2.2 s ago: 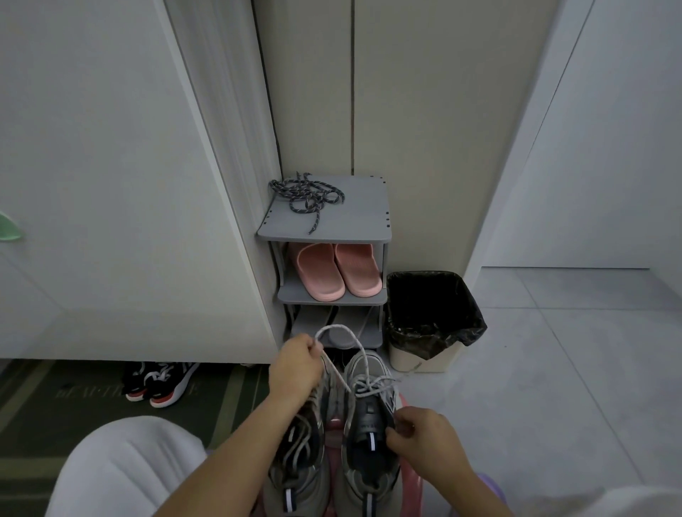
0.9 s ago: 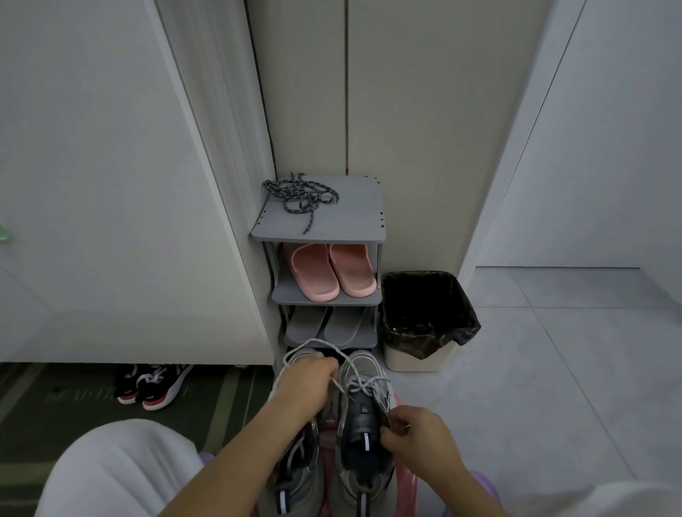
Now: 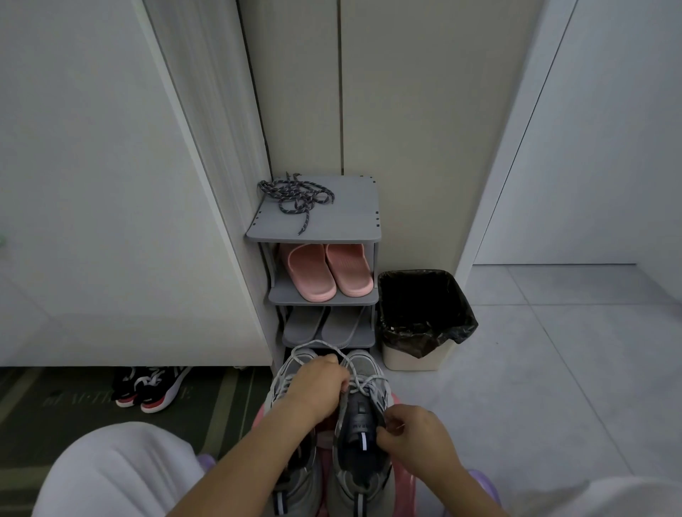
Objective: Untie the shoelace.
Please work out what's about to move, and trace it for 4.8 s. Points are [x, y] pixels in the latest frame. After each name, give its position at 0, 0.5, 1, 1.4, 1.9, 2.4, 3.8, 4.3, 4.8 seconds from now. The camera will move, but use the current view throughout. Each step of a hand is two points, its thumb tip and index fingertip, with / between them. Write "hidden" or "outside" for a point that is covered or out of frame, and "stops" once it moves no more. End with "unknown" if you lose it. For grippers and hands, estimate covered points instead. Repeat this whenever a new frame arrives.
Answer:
light gray shoelace: [358, 378] [358, 382] [365, 380] [363, 382] [363, 384] [365, 382] [370, 384] [375, 386] [370, 384]
left hand: [329, 381]/[345, 382] [339, 377]/[325, 396] [356, 370]/[341, 373] [365, 385]/[339, 404] [363, 404]/[351, 382] [358, 401]/[348, 381] [355, 398]/[347, 383] stops
right hand: [379, 429]/[400, 439] [380, 386]/[383, 395] [373, 379]/[377, 389] [375, 380]/[381, 393] [383, 373]/[386, 386] [380, 375]/[385, 390] [391, 379]/[390, 391] [408, 375]/[401, 383] [380, 382]/[388, 398]

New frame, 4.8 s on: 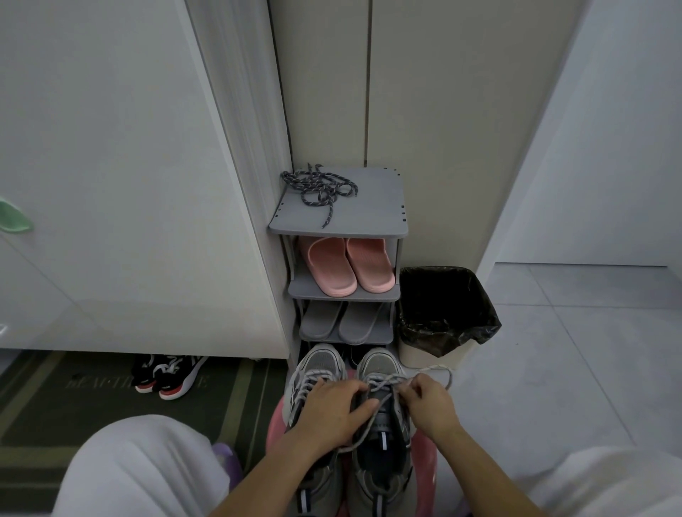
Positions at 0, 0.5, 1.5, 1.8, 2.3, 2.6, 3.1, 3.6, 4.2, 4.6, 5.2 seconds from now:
light gray shoelace: [392, 383] [392, 383] [393, 384] [390, 382] [392, 383] [389, 383] [383, 383] [380, 387] stops
left hand: [377, 396]/[368, 381] [377, 396]/[369, 381] [376, 395]/[370, 378] [376, 395]/[369, 379] [376, 395]/[367, 378] [362, 374]/[363, 375] [366, 374]/[363, 376] [370, 377]/[363, 381] [365, 371]/[357, 379] stops
right hand: [402, 381]/[412, 398] [404, 384]/[411, 399] [434, 379]/[422, 385] [395, 383]/[399, 394] [414, 382]/[414, 393] [413, 369]/[412, 379] [393, 382]/[395, 385] [370, 421]/[387, 400] [371, 431]/[388, 401] stops

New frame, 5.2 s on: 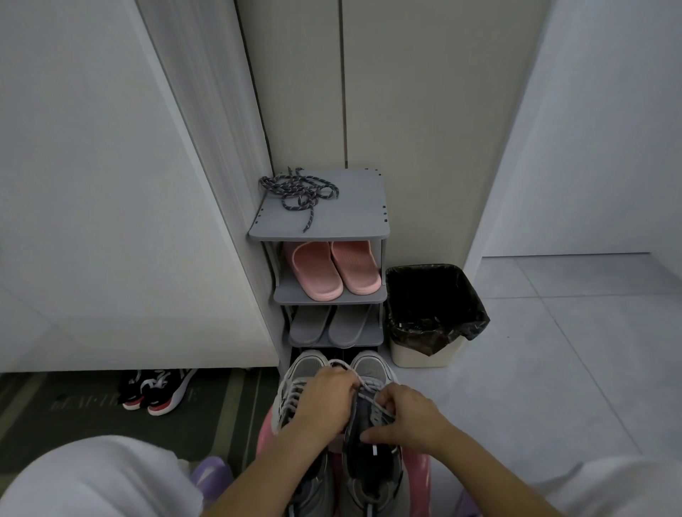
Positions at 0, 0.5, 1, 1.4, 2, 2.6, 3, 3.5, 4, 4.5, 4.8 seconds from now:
light gray shoelace: [367, 391] [356, 386] [347, 382] [360, 390] [364, 391] [354, 387] [342, 382] [358, 390] [348, 383] [348, 386] [354, 383]
left hand: [351, 378]/[359, 378] [340, 370]/[345, 364] [309, 360]/[318, 358] [343, 376]/[349, 374] [348, 379]/[353, 376] [339, 373]/[343, 370] [304, 361]/[314, 361] [351, 377]/[352, 376] [332, 386]/[337, 387] [335, 378]/[341, 377] [339, 379]/[341, 377]
right hand: [359, 434]/[377, 403] [358, 433]/[378, 404] [359, 433]/[377, 401] [360, 433]/[378, 401] [360, 433]/[379, 402] [359, 432]/[378, 404] [360, 433]/[378, 403] [365, 411]/[377, 405] [368, 384]/[372, 399] [359, 383]/[364, 399] [362, 382]/[369, 400]

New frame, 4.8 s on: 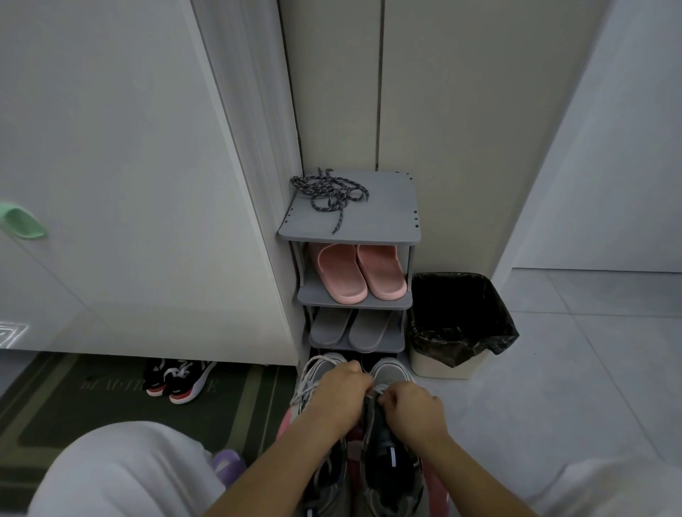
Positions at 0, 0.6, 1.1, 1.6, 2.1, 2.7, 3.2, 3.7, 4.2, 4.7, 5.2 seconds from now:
light gray shoelace: [376, 390] [367, 383] [390, 394] [394, 394] [394, 396] [398, 379] [402, 360] [404, 356] [402, 381] [400, 384] [408, 380]
left hand: [361, 385]/[363, 383] [346, 377]/[352, 376] [376, 384]/[374, 378] [392, 394]/[382, 384] [397, 400]/[385, 380] [392, 402]/[380, 382] stops
right hand: [384, 390]/[392, 410] [385, 388]/[392, 410] [413, 394]/[409, 401] [406, 385]/[407, 389] [403, 384]/[416, 397] [412, 361]/[416, 377] [425, 352]/[432, 370] [421, 359]/[433, 380] [407, 386]/[422, 399] [406, 392]/[427, 402] [414, 378]/[427, 397]

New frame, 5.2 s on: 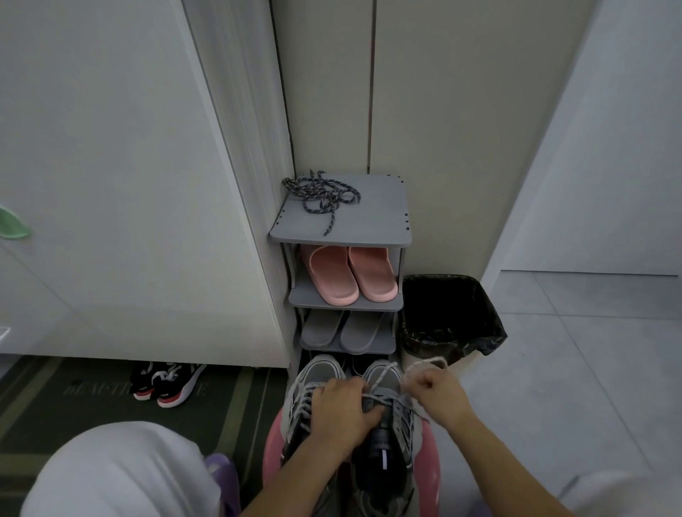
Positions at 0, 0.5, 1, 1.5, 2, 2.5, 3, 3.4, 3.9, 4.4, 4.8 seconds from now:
light gray shoelace: [399, 382] [406, 381] [400, 388] [398, 386] [384, 381] [372, 332] [363, 359] [368, 353] [374, 355] [371, 320] [357, 335]
left hand: [383, 401]/[367, 385] [383, 400]/[367, 385] [382, 398]/[368, 386] [382, 398]/[369, 386] [370, 379]/[372, 386] [358, 317]/[361, 324] [366, 334]/[363, 345] [369, 329]/[370, 339] [388, 416]/[358, 427] [379, 383]/[361, 376] [357, 342]/[354, 356]
right hand: [405, 379]/[417, 398] [419, 373]/[422, 389] [419, 370]/[418, 382] [426, 382]/[422, 388] [373, 420]/[396, 415] [382, 409]/[399, 413] [366, 377]/[367, 382] [357, 376]/[366, 386] [372, 351]/[392, 367] [370, 290]/[369, 299] [376, 321]/[379, 329]

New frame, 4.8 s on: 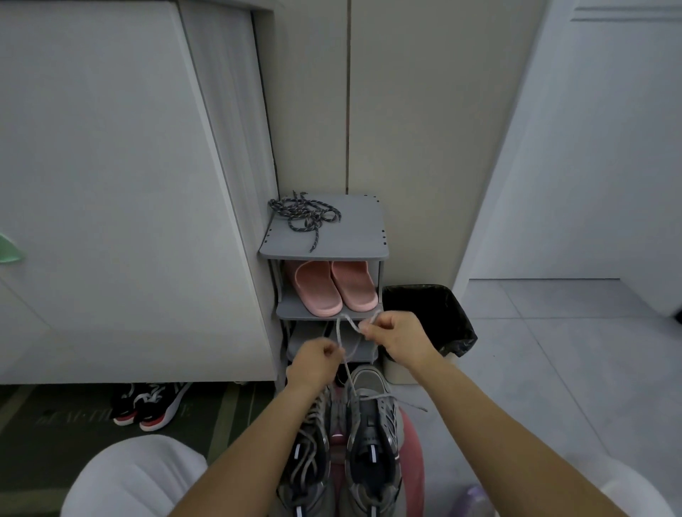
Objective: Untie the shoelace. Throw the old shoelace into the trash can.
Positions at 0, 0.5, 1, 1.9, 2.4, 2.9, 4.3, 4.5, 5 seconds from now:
light gray shoelace: [344, 341] [331, 317] [330, 293] [353, 356] [336, 367] [298, 359] [305, 301] [333, 283] [348, 272]
left hand: [344, 348]/[341, 360] [324, 287]/[327, 295] [319, 253]/[324, 262] [359, 370]/[357, 371] [336, 358]/[342, 363] [288, 345]/[293, 348] [259, 234]/[264, 237] [326, 266]/[327, 263] [344, 249]/[356, 253]
right hand: [361, 327]/[364, 334] [354, 398]/[369, 395] [344, 393]/[366, 377] [355, 352]/[351, 357] [347, 432]/[369, 398] [352, 434]/[369, 396] [374, 320]/[373, 329] [343, 257]/[349, 256] [352, 229]/[346, 230]

